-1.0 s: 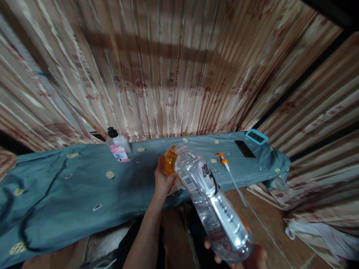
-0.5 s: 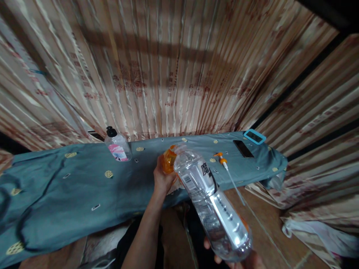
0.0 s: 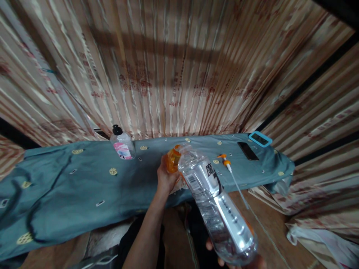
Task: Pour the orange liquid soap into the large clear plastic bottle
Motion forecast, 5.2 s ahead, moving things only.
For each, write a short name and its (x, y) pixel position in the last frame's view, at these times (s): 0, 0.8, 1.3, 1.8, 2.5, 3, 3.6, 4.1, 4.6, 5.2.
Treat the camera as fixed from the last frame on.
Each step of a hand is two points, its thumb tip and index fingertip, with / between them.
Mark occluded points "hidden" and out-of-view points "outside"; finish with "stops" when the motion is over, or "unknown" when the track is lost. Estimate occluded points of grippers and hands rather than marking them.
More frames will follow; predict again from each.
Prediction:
right hand: (265, 255)/(223, 218) outside/(217, 239) unknown

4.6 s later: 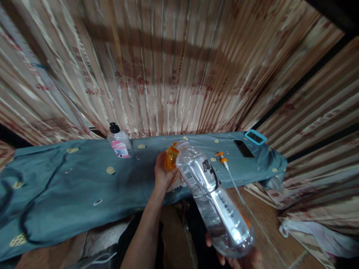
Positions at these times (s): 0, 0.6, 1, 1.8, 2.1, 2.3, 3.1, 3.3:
right hand: (257, 252)/(224, 200) (259, 251)/(222, 202) (265, 254)/(219, 214) (262, 257)/(217, 212) (263, 256)/(216, 213) (261, 256)/(216, 216) (261, 254)/(218, 202) (261, 253)/(224, 198)

